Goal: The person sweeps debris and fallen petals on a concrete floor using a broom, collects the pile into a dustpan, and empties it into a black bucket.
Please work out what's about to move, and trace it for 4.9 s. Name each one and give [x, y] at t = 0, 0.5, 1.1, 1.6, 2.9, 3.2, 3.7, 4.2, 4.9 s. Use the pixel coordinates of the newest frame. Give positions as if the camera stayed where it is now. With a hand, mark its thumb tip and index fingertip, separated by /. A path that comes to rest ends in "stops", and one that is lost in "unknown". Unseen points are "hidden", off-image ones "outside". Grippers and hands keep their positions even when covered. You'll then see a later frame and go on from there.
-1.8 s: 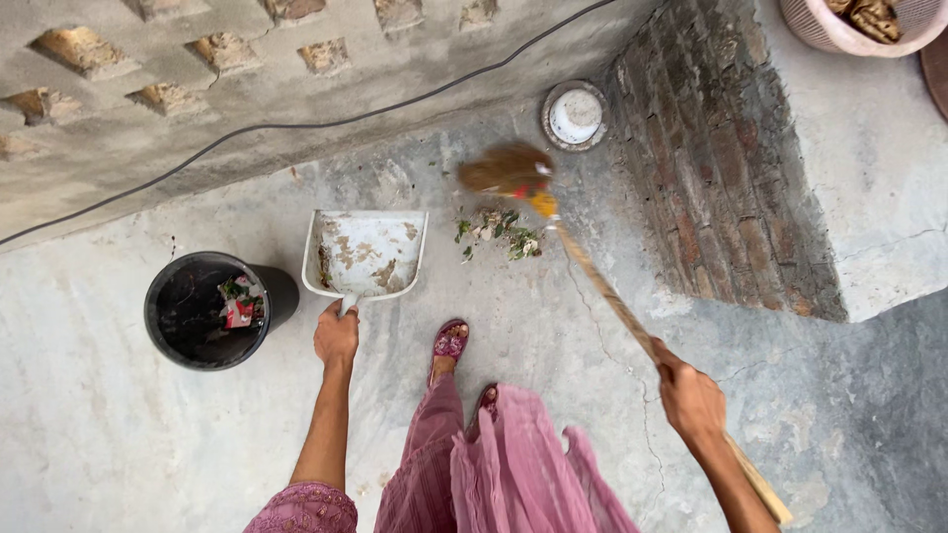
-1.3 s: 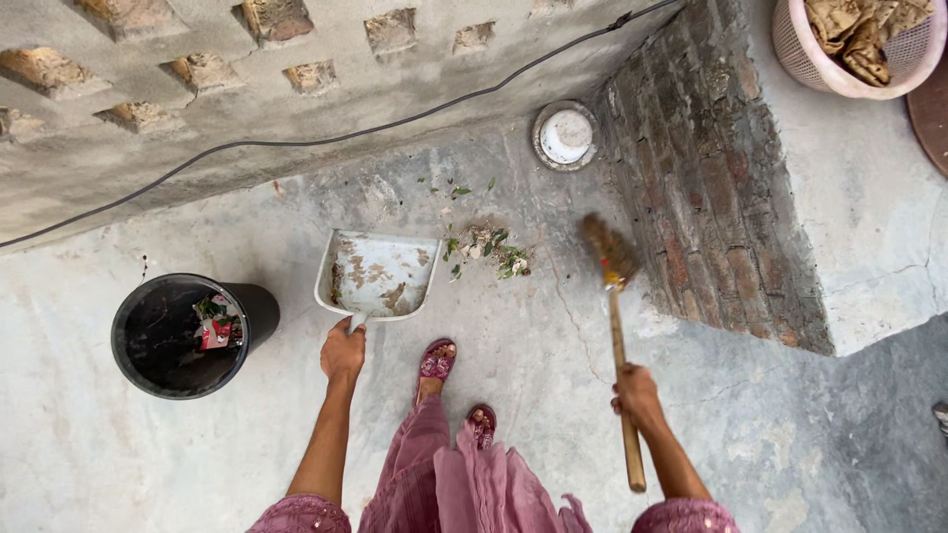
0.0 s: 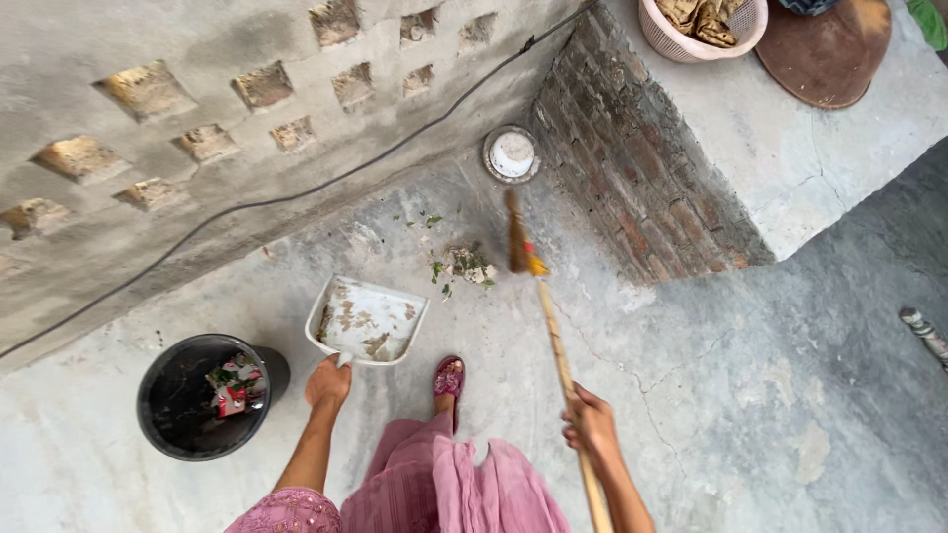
straw broom with wooden handle: [545, 296] [511, 308] [365, 254] [477, 293] [472, 335] [516, 335] [458, 367] [446, 374] [497, 327]
white plastic dustpan: [367, 321] [334, 340] [332, 331] [349, 315] [400, 290] [402, 290] [396, 293] [399, 291] [373, 290]
pile of leaves, petals and debris: [465, 268] [465, 268] [465, 268] [460, 278] [444, 289] [452, 292] [410, 309] [406, 313] [397, 298]
left hand: [348, 362]/[338, 352] [322, 379]/[315, 371] [324, 362]/[317, 363] [335, 349]/[328, 343] [361, 309]/[367, 302] [362, 308]/[371, 303] [359, 310]/[366, 303] [365, 311]/[369, 309] [348, 346]/[347, 327]
right hand: [576, 404]/[572, 383] [543, 426]/[550, 403] [451, 303]/[434, 278] [558, 393]/[555, 366] [499, 411]/[509, 393] [517, 417]/[531, 405] [488, 460]/[495, 438] [474, 459]/[480, 443] [543, 430]/[550, 404]

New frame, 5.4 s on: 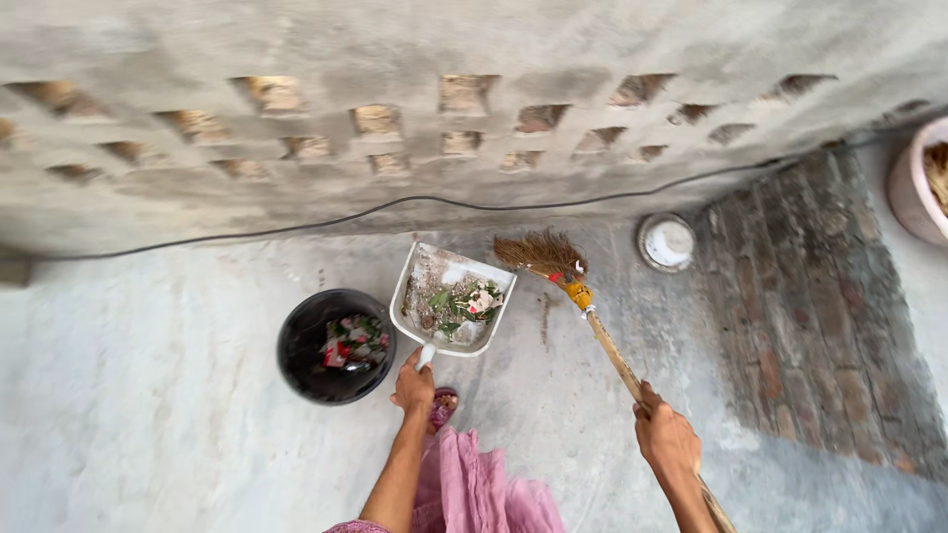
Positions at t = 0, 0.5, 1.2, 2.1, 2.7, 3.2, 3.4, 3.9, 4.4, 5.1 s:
straw broom with wooden handle: [595, 323] [502, 341] [475, 366] [535, 405] [602, 475] outside outside outside [761, 428] [681, 361]
white plastic dustpan: [452, 301] [342, 366] [331, 370] [343, 362] [477, 334] [630, 408] [639, 416] [613, 394] [580, 381] [500, 357]
pile of leaves, petals and debris: [461, 303] [364, 360] [336, 364] stops
left hand: [429, 366]/[418, 349] [324, 423]/[331, 426] [310, 425]/[318, 422] [327, 395]/[325, 398] [437, 370]/[432, 368] [580, 414]/[573, 406] [593, 422]/[586, 413] [575, 421]/[565, 413] [548, 418]/[536, 410] [471, 404]/[461, 397]
right hand: [639, 411]/[646, 384] [560, 406]/[564, 382] [533, 424]/[540, 397] [568, 501]/[580, 484] outside outside outside outside [743, 515]/[736, 501] [677, 446]/[668, 446]

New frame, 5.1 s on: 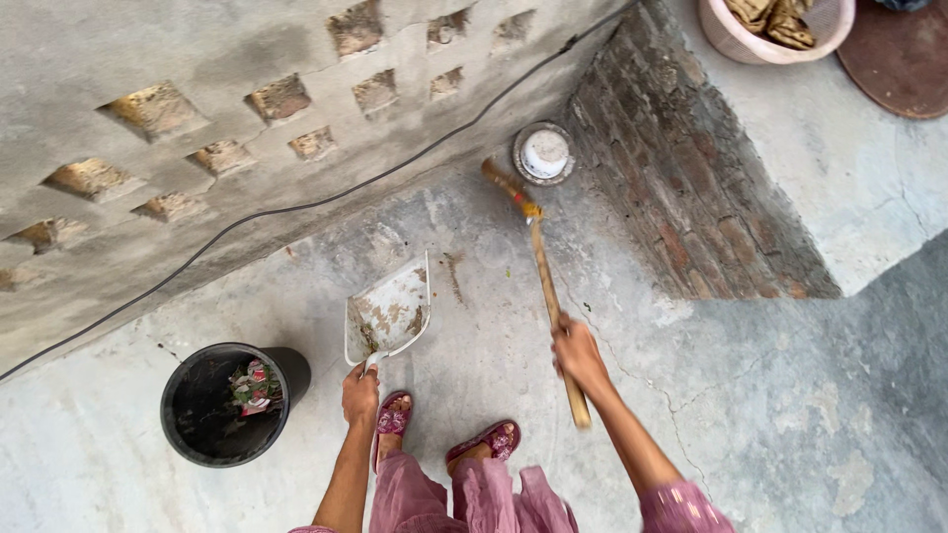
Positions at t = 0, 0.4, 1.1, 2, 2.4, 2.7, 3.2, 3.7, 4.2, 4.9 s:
straw broom with wooden handle: [538, 249] [451, 252] [607, 347] [527, 359] [530, 369] [535, 355] [477, 370] [470, 347] [493, 340] [515, 347]
white plastic dustpan: [388, 312] [358, 306] [352, 305] [392, 331] [395, 324] [397, 320] [398, 319] [398, 318] [399, 322] [376, 330]
left hand: [372, 369]/[366, 364] [340, 361]/[338, 357] [322, 354]/[316, 346] [372, 372]/[370, 362] [377, 363]/[375, 349] [376, 360]/[375, 346] [370, 359]/[370, 344] [364, 355]/[369, 341] [365, 360]/[371, 346] [350, 397]/[346, 376]
right hand: [556, 329]/[551, 333] [467, 311]/[473, 316] [628, 446]/[627, 437] [539, 421]/[556, 398] [535, 418]/[547, 403] [536, 411]/[547, 393] [500, 435]/[505, 415] [493, 401]/[496, 385] [515, 404]/[519, 385] [556, 435]/[556, 408]

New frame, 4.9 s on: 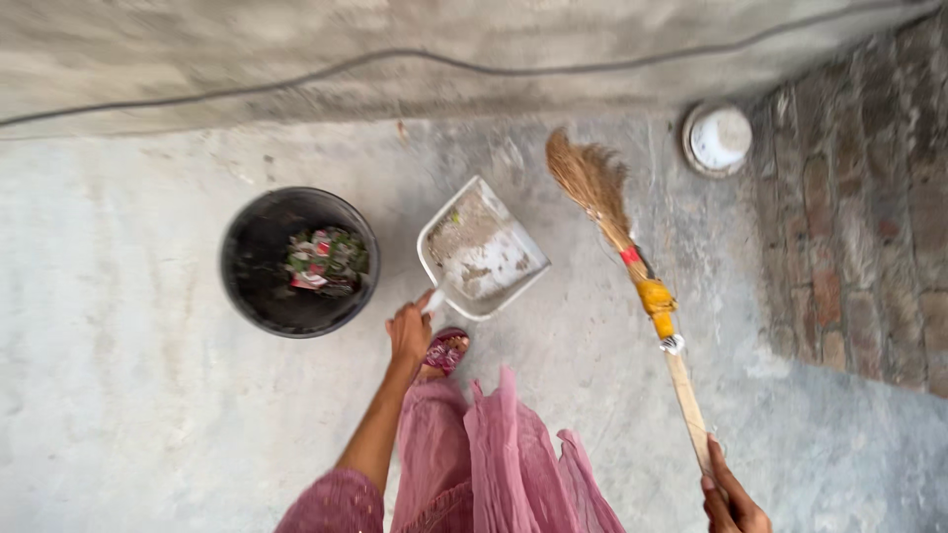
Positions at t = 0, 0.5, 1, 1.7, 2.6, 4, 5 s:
straw broom with wooden handle: [673, 346] [598, 323] [537, 268] [627, 299] [779, 315] outside outside
white plastic dustpan: [480, 250] [348, 284] [320, 238] [355, 269] [613, 173] [792, 70] [792, 70]
black bucket: [299, 262] [299, 262] [299, 262] [333, 263] [593, 162] [828, 63] [828, 63]
left hand: [427, 315]/[430, 289] [324, 372]/[317, 355] [284, 312]/[293, 321] [298, 308]/[295, 303] [559, 195]/[548, 191] outside outside
right hand: [701, 479]/[707, 445] [668, 430]/[662, 391] [600, 356]/[597, 325] [637, 375]/[638, 342] [871, 398]/[856, 365] [891, 238]/[896, 213] outside

